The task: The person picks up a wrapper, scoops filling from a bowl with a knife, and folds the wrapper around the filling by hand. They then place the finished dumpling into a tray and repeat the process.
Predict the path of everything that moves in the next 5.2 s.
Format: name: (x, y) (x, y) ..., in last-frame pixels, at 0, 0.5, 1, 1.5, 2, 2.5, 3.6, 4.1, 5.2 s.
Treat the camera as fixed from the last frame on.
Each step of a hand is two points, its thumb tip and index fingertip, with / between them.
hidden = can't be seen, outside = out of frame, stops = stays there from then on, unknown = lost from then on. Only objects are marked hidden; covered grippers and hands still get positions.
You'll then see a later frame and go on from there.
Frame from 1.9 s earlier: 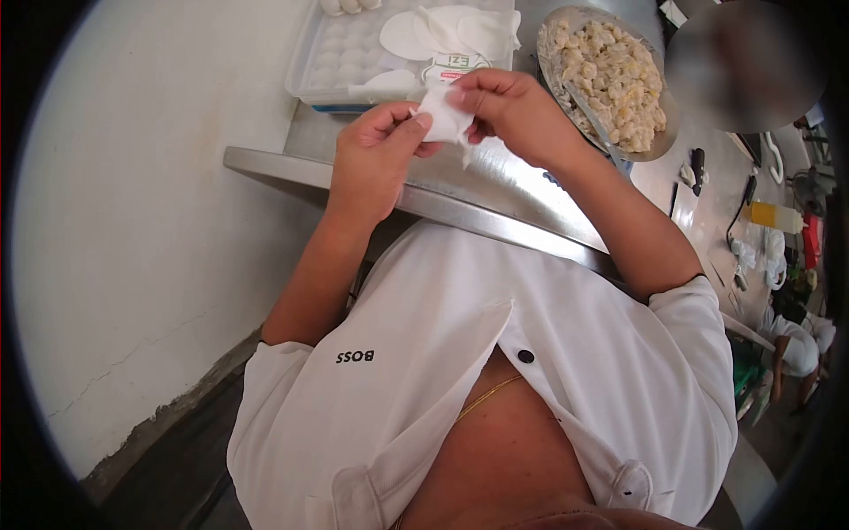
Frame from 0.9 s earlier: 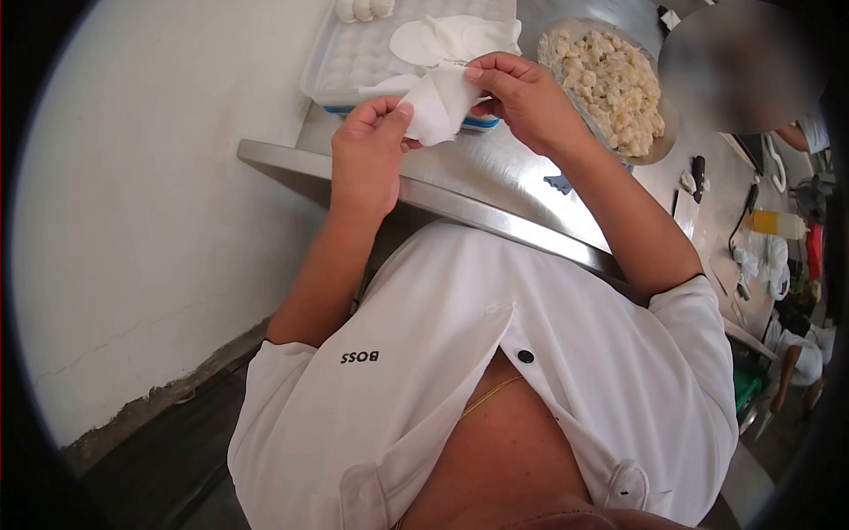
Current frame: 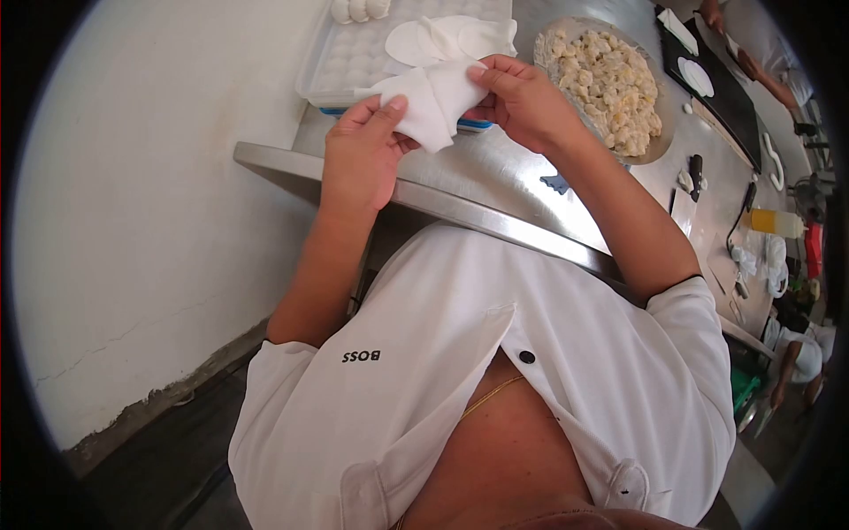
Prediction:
white dumpling wrapper: (452, 90) (502, 45) (569, 61) (486, 128) (549, 135) (528, 137) (546, 130) (547, 124) (532, 83)
white dumpling wrapper: (414, 109) (341, 61) stops
metal table knife: (584, 121) (584, 121) (584, 121) (584, 121) (599, 127) (603, 128) (619, 121) (614, 134) (616, 127)
left hand: (404, 96)/(408, 92) (294, 45)/(297, 44) (337, 45)/(320, 48) (490, 84)/(508, 95) (547, 142)/(545, 124) (540, 119)/(539, 123) (553, 93)/(549, 112) (548, 81)/(548, 100) (523, 38)/(539, 55)
right hand: (471, 66)/(461, 73) (540, 16)/(523, 19) (598, 26)/(577, 29) (505, 168)/(510, 133) (619, 170)/(613, 158) (627, 152)/(619, 142) (644, 152)/(635, 143) (644, 168)/(635, 157) (649, 180)/(645, 163)

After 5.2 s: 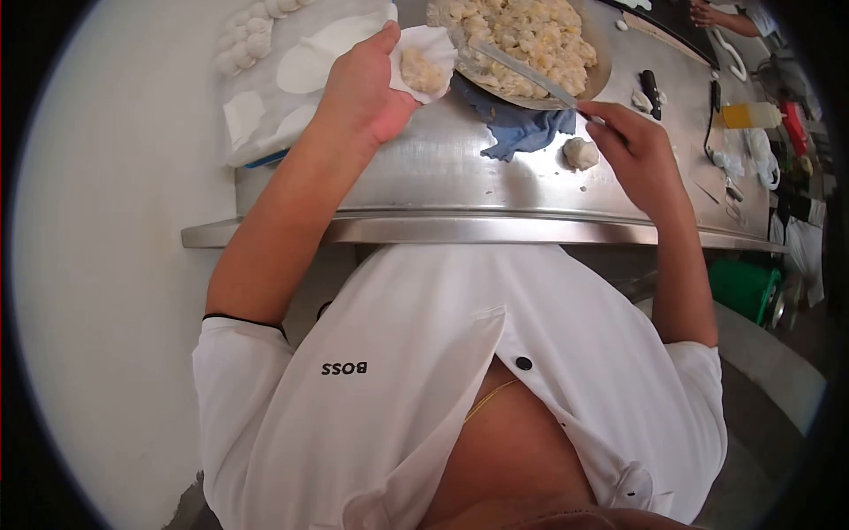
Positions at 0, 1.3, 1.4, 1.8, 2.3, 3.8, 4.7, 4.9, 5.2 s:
white dumpling wrapper: (423, 65) (427, 94) (430, 98) (436, 96) (440, 115) (442, 111) (443, 122) stops
metal table knife: (533, 77) (497, 68) stops
left hand: (391, 23)/(423, 31) (410, 74)/(431, 67) (418, 80)/(435, 73) (422, 81)/(444, 81) (441, 103)/(445, 99) (453, 110)/(446, 95) (450, 117)/(444, 109) (450, 119)/(445, 112) (445, 109)/(443, 103)
right hand: (590, 124)/(579, 105) (461, 99)/(463, 98) (460, 102)/(463, 102) (464, 99)/(467, 101) (464, 108)/(465, 104) (466, 113)/(468, 108) (463, 121)/(462, 114) (466, 116)/(463, 109) (469, 116)/(466, 106)

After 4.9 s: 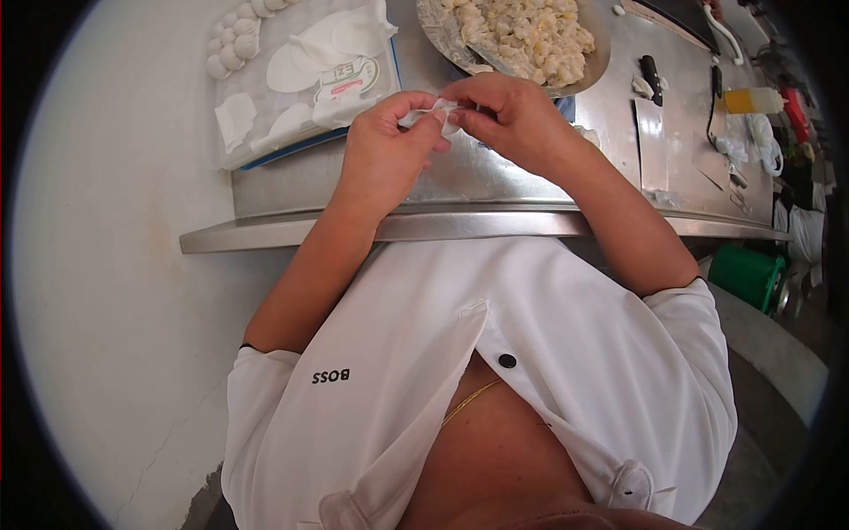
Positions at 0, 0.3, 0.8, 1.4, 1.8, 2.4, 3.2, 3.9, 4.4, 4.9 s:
white dumpling wrapper: (439, 115) (437, 113) (434, 107) (440, 111) (439, 107) (445, 105) (441, 123) (437, 110) (435, 107) (338, 86)
left hand: (443, 112)/(438, 104) (438, 101)/(435, 95) (438, 103)/(435, 93) (437, 104)/(436, 94) (436, 103)/(436, 94) (416, 92)/(430, 91) (418, 94)/(445, 104) (418, 87)/(447, 91) (406, 79)/(429, 90) (297, 71)/(336, 70)
right hand: (459, 108)/(457, 101) (463, 108)/(459, 97) (463, 107)/(455, 94) (464, 109)/(456, 95) (462, 108)/(456, 95) (464, 98)/(456, 91) (452, 106)/(451, 112) (455, 103)/(456, 105) (451, 86)/(446, 97) (336, 105)/(321, 66)

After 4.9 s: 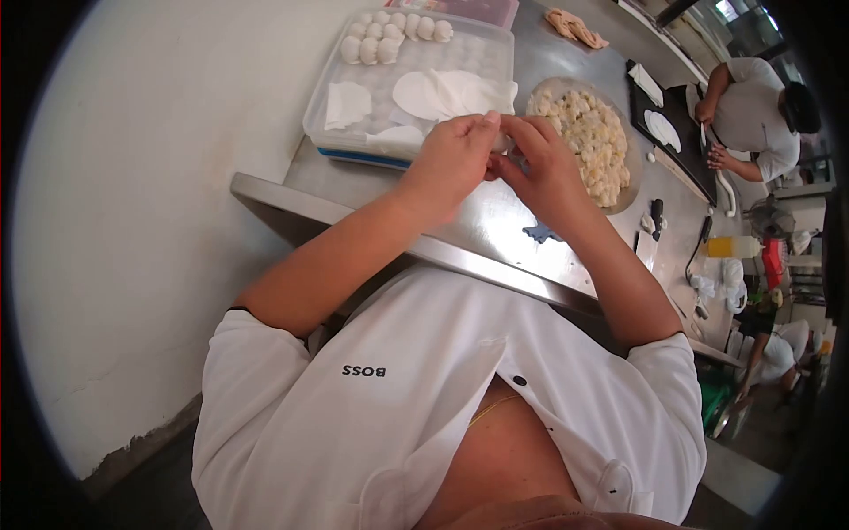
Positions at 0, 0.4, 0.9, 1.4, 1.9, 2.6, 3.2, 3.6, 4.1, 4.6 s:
white dumpling wrapper: (500, 140) (424, 42) (408, 33) stops
white dumpling wrapper: (348, 103) (348, 103) (348, 103) (348, 103) (354, 80) (527, 177) (532, 182) (529, 191) (525, 185) (500, 201)
left hand: (494, 113)/(504, 128) (417, 93)/(406, 88) (427, 109)/(416, 100) (398, 85)/(396, 85) (358, 67)/(337, 64) (541, 169)/(538, 160) (544, 185)/(534, 183) (536, 179)/(533, 183) (509, 167)/(510, 173) (522, 163)/(531, 177)
right hand: (496, 153)/(500, 119) (418, 44)/(429, 36) (408, 32)/(417, 29) (362, 85)/(375, 83) (377, 70)/(379, 70) (559, 175)/(550, 178) (564, 184)/(553, 183) (564, 183)/(553, 180) (559, 172)/(554, 173) (533, 240)/(533, 218)

